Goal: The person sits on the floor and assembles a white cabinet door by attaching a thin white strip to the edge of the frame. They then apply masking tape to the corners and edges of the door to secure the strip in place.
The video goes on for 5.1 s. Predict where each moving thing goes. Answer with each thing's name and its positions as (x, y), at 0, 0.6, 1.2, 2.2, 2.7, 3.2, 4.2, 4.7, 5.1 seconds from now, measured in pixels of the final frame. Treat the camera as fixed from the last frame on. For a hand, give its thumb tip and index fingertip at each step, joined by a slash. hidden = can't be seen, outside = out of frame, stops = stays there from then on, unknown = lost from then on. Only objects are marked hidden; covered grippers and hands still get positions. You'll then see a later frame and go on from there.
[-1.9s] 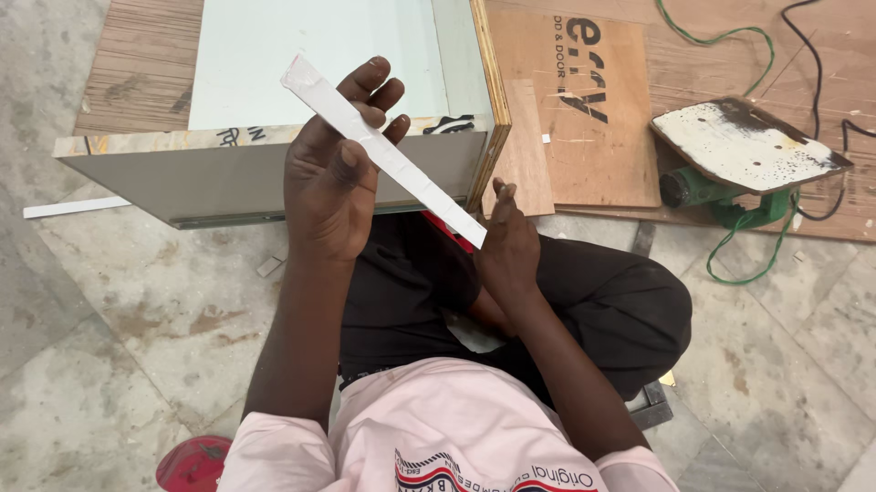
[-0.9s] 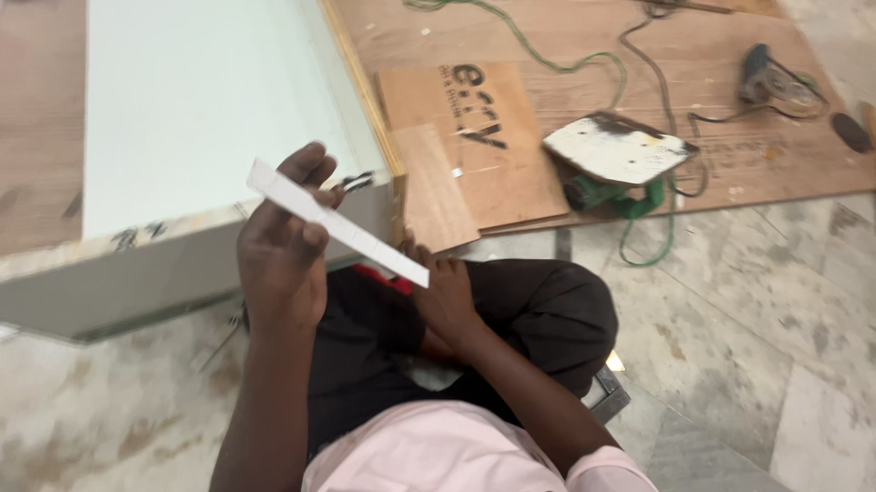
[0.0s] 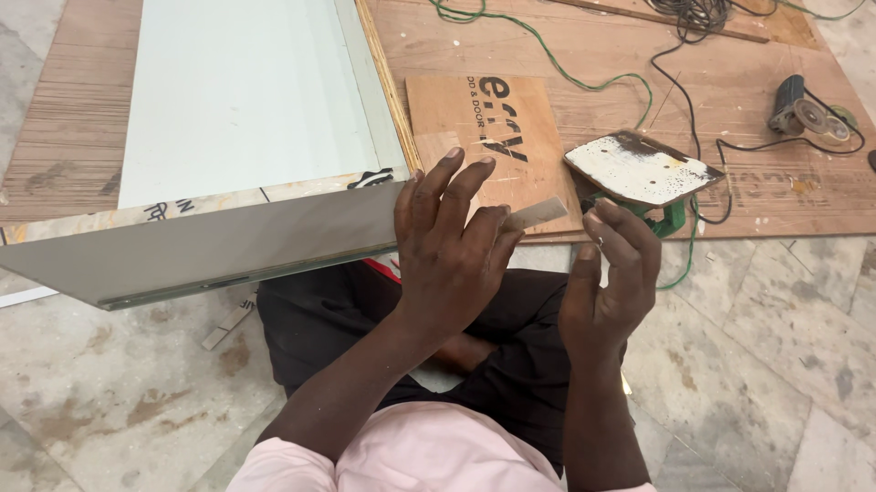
thin white edge banding strip: (527, 217) (531, 213) (414, 177) hidden hidden hidden (449, 230) (491, 129) (490, 106)
left hand: (519, 231)/(500, 220) (521, 237)/(499, 232) (428, 203)/(400, 197) unknown
right hand: (590, 240)/(592, 223) (560, 238)/(571, 200) (459, 258)/(462, 219) (445, 249)/(444, 233) (469, 196)/(475, 170) (524, 191)/(536, 171) (612, 238)/(623, 225) (483, 230)/(517, 232) (457, 175)/(502, 171)

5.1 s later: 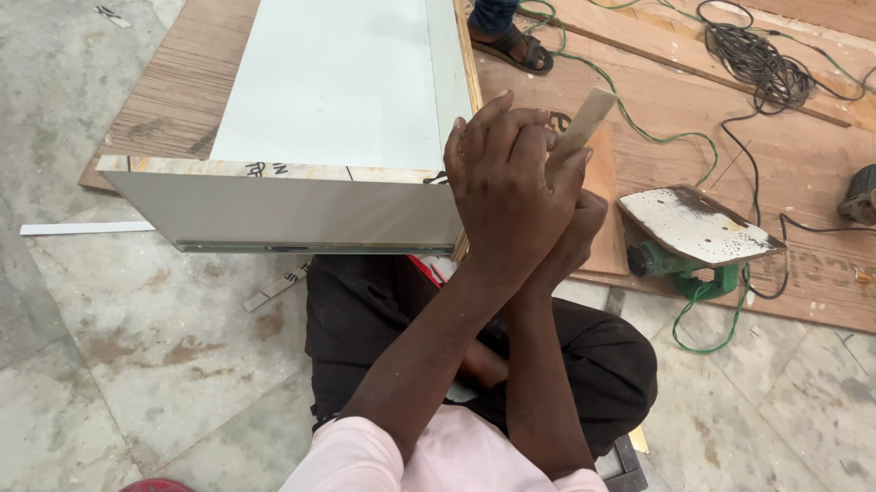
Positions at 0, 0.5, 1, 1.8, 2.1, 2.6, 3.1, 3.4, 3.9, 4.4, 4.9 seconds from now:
thin white edge banding strip: (575, 133) (564, 139) (517, 215) (517, 211) (513, 211) stops
left hand: (581, 156)/(553, 146) (577, 159)/(534, 132) (471, 279)/(473, 273) (487, 264)/(488, 264) stops
right hand: (525, 191)/(566, 195) (534, 190)/(553, 199) (494, 232)/(516, 234) (484, 229)/(508, 234) stops

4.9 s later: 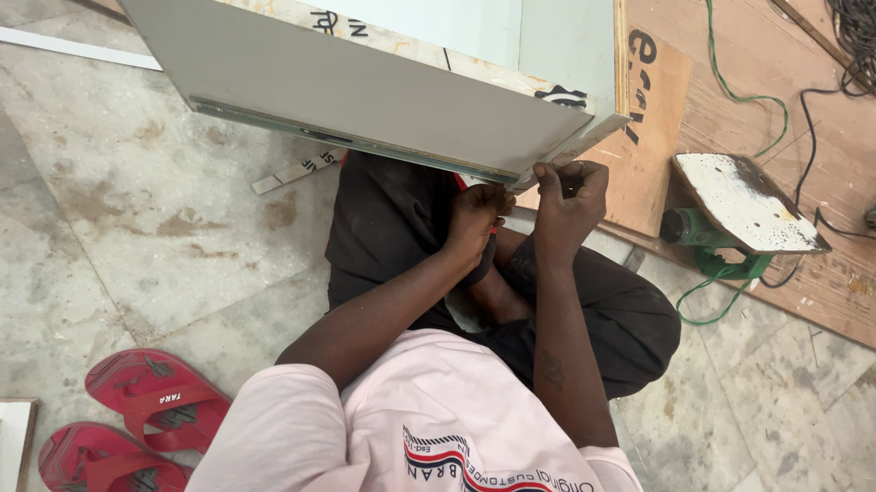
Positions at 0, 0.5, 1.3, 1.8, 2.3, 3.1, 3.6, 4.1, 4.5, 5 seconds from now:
thin white edge banding strip: (569, 152) (568, 151) (571, 156) (607, 214) (618, 226) (620, 222) (672, 254) (671, 260) (669, 259) (647, 235)
white laminated plywood drawer: (393, 45) (393, 45) (393, 45) (393, 45) (393, 45) (393, 45) (379, 8) (369, 5) (376, 7) (420, 37)
left hand: (509, 193)/(509, 198) (507, 194)/(507, 197) (506, 197)/(506, 203) (539, 225)/(534, 208) (568, 226)/(563, 209) (591, 206)/(568, 176) (539, 140)/(625, 43) (534, 129)/(621, 41) (549, 120)/(631, 38) (616, 233)/(670, 228)
right hand: (538, 161)/(563, 173) (536, 163)/(561, 175) (539, 171)/(560, 177) (617, 223)/(609, 211) (624, 235)/(613, 218) (625, 232)/(610, 225) (677, 262)/(665, 253) (677, 267)/(664, 260) (676, 267)/(661, 258) (639, 240)/(613, 224)

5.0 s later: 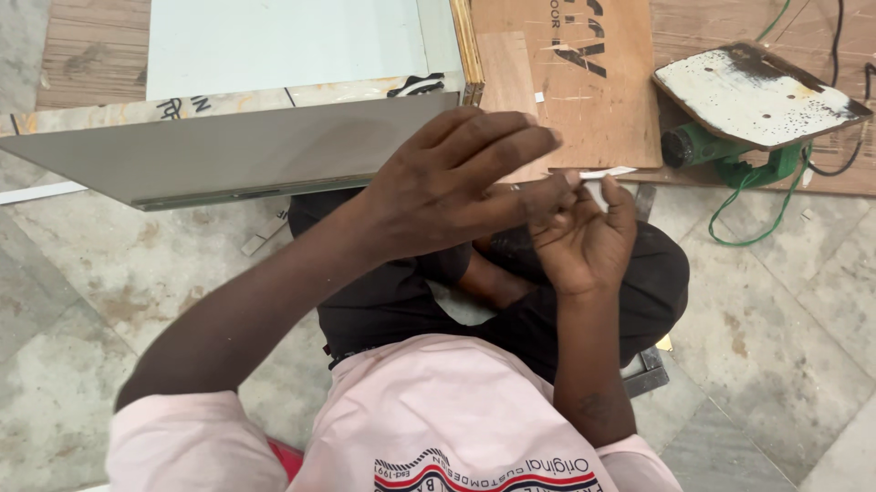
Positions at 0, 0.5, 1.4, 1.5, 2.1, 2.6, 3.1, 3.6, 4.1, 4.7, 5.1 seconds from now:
thin white edge banding strip: (591, 178) (569, 176) (519, 159) (517, 155) (485, 172) (509, 144) (525, 130) stops
left hand: (524, 196)/(559, 175) (525, 189)/(522, 181) (510, 148)/(517, 130) (505, 152)/(520, 132) (530, 125)/(559, 97) (493, 213)/(495, 206) (497, 186)/(505, 190) stops
right hand: (612, 179)/(580, 171) (577, 176)/(548, 169) (510, 210)/(541, 199) (506, 193)/(536, 179) (500, 163)/(522, 164) (503, 144)/(526, 149) (499, 140)/(523, 143) (495, 139)/(521, 142) (493, 138)/(522, 140) (496, 132)/(524, 137) (499, 131)/(526, 137)

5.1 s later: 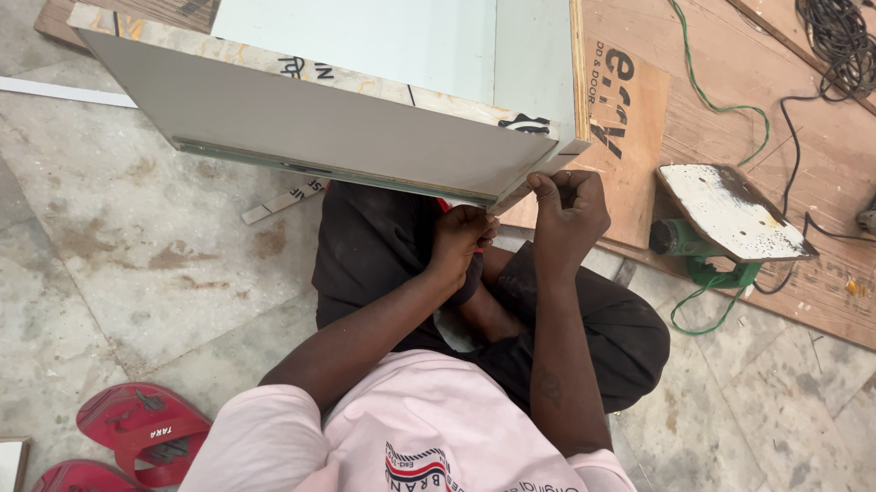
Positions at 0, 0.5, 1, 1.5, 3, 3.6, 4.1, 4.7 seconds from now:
left hand: (491, 215)/(489, 220) (491, 215)/(489, 220) (489, 216)/(489, 219) (488, 216)/(489, 219) (495, 215)/(491, 218) (501, 211)/(493, 210) (485, 247)/(476, 216) (485, 235)/(481, 213)
right hand: (534, 171)/(554, 185) (534, 171)/(555, 185) (559, 161)/(591, 139) (560, 151)/(576, 139) (557, 156)/(574, 141) stops

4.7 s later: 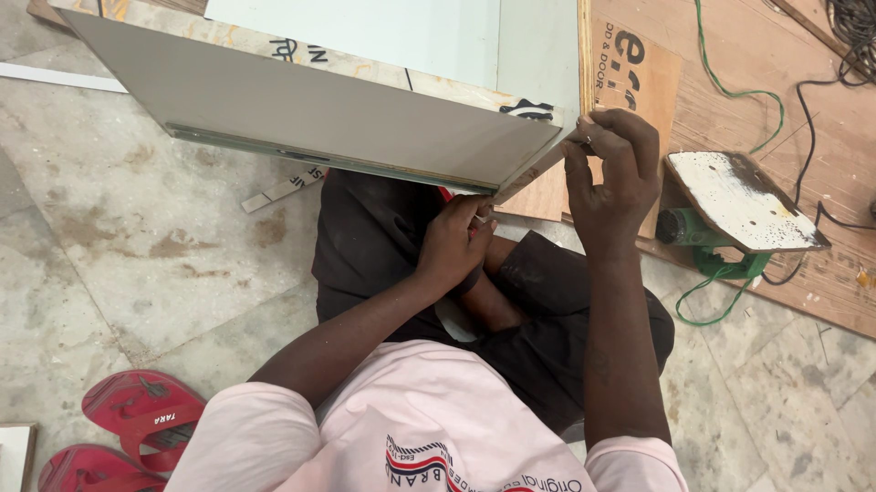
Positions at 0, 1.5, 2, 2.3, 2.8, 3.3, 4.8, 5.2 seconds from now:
thin white edge banding strip: (538, 167) (550, 167) (540, 171) (541, 166) (538, 173) (544, 171) (549, 177) (552, 179)
left hand: (493, 222)/(489, 200) (562, 162)/(580, 120) (557, 154)/(563, 130) (543, 129)/(553, 109) (563, 168)/(610, 118) (549, 169)/(603, 125) (544, 196)/(600, 71) (549, 201)/(572, 63)
right hand: (566, 139)/(585, 126) (552, 158)/(610, 121) (551, 155)/(611, 117) (550, 157)/(605, 120) (539, 167)/(581, 136) (537, 179)/(577, 142) (620, 146)/(660, 114) (614, 137)/(640, 78)

